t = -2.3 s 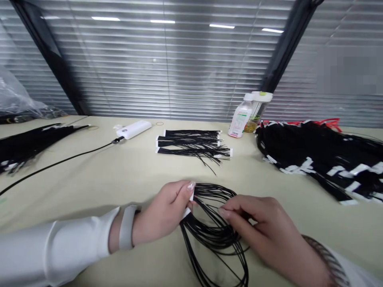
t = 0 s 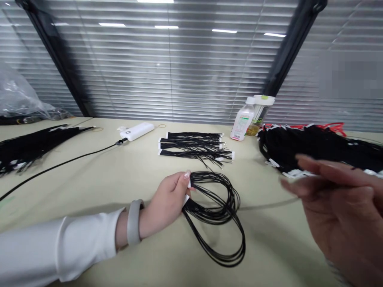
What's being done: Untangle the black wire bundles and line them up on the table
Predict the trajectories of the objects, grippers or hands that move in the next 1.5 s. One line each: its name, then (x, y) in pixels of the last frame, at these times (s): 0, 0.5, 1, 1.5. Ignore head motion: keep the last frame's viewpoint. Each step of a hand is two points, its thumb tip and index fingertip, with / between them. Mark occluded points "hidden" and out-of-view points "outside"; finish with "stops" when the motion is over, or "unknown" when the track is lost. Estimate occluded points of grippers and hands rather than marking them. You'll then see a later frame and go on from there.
black wire bundle with white connectors: (214, 211) (222, 233) (222, 236) (223, 245)
left hand: (192, 169)/(188, 192) (202, 192)/(197, 213) (203, 195)/(198, 216) (205, 189)/(196, 209)
right hand: (323, 186)/(312, 163) (230, 207)/(235, 224) (222, 207)/(227, 225) (217, 209)/(212, 184)

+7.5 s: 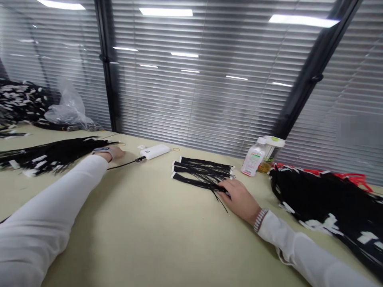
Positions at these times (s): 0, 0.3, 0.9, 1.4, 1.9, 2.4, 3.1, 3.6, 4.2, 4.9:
black wire bundle with white connectors: (200, 183) (200, 186) (197, 194) (229, 210) (225, 206) (227, 202) (225, 217) (227, 219) (228, 221) (222, 214)
left hand: (131, 152)/(130, 150) (168, 151)/(160, 152) (176, 198)/(173, 191) (194, 207)/(189, 209) (186, 188)/(181, 194) (185, 189)/(184, 191) (181, 214)/(188, 214) (208, 207)/(208, 199) (205, 210)/(199, 214) (199, 182)/(191, 192)
right hand: (220, 191)/(218, 188) (221, 189)/(221, 192) (223, 189)/(223, 193) (272, 213)/(258, 209) (275, 207)/(264, 200) (278, 201)/(273, 192) (273, 227)/(258, 223) (267, 226)/(254, 235) (268, 232)/(255, 235) (273, 232)/(253, 230)

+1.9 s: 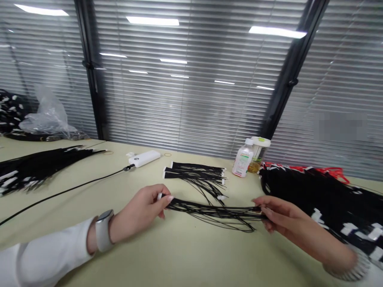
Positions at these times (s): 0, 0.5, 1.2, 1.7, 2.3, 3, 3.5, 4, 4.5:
black wire bundle with white connectors: (214, 212) (216, 208) (215, 224) (217, 226) (219, 227) (211, 221) (210, 220) (215, 220) (214, 218)
left hand: (173, 196)/(169, 204) (172, 198)/(173, 200) (168, 225)/(176, 225) (198, 215)/(198, 206) (195, 218)/(189, 223) (187, 189)/(180, 200) (180, 183)/(179, 194) (198, 231)/(191, 219) (192, 204)/(186, 212)
right hand: (263, 209)/(252, 202) (265, 203)/(260, 193) (262, 229)/(248, 226) (256, 230)/(245, 240) (257, 236)/(245, 240) (262, 236)/(242, 235) (251, 228)/(250, 236) (249, 229)/(247, 236) (251, 232)/(247, 236)

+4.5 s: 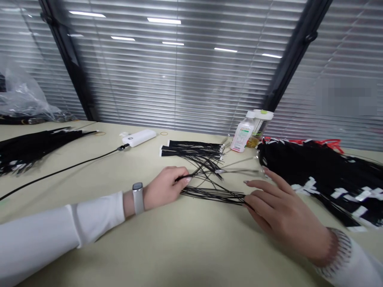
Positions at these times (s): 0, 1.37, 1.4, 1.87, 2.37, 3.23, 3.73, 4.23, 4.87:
black wire bundle with white connectors: (212, 191) (218, 191) (218, 193) (215, 196) (214, 195) (215, 195) (220, 193) (210, 193) (215, 186)
left hand: (190, 178)/(184, 187) (196, 199)/(192, 197) (195, 200)/(191, 199) (192, 200)/(191, 207) (185, 166)/(189, 173) (189, 186)/(180, 194) (181, 186)/(181, 191) (179, 174)/(180, 172) (185, 169)/(182, 180)
right hand: (250, 201)/(246, 205) (258, 191)/(251, 193) (258, 191)/(251, 193) (256, 186)/(252, 187) (263, 188)/(257, 188) (258, 190)/(250, 178) unknown

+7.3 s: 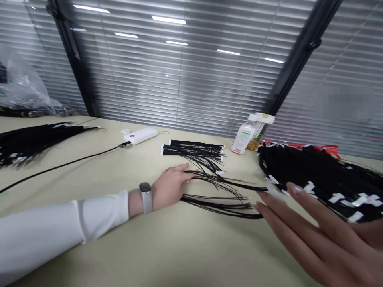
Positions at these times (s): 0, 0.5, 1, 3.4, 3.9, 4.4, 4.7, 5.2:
black wire bundle with white connectors: (218, 195) (214, 201) (222, 193) (208, 208) (214, 220) (216, 216) (215, 203) (249, 214)
left hand: (188, 182)/(199, 177) (181, 173)/(172, 181) (176, 172)/(165, 181) (180, 168)/(181, 181) (188, 178)/(184, 189) (186, 176)/(187, 183) (181, 168)/(185, 171) (205, 167)/(207, 173)

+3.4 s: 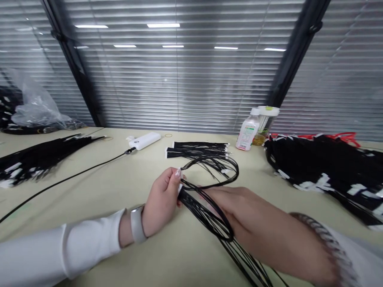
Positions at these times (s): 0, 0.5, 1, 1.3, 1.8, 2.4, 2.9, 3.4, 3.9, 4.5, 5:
black wire bundle with white connectors: (212, 209) (219, 221) (221, 217) (218, 204) (254, 213) (222, 191) (218, 207) (224, 239) (225, 237) (228, 239) (230, 241)
left hand: (182, 170)/(184, 183) (190, 180)/(188, 191) (188, 178)/(190, 185) (183, 170)/(187, 173) (206, 167)/(208, 174) (197, 160)/(193, 175) (194, 167)/(191, 183) (193, 186)/(190, 207) (194, 188)/(190, 209) (197, 188)/(191, 209) (199, 191)/(192, 211)
right hand: (206, 205)/(203, 223) (198, 204)/(216, 214) (197, 196)/(218, 207) (195, 183)/(213, 199) (222, 189)/(237, 197) (251, 155)/(248, 154) (217, 172)/(217, 179) (217, 193)/(213, 202) (219, 196)/(215, 206) (220, 197)/(215, 206) (221, 197)/(213, 202)

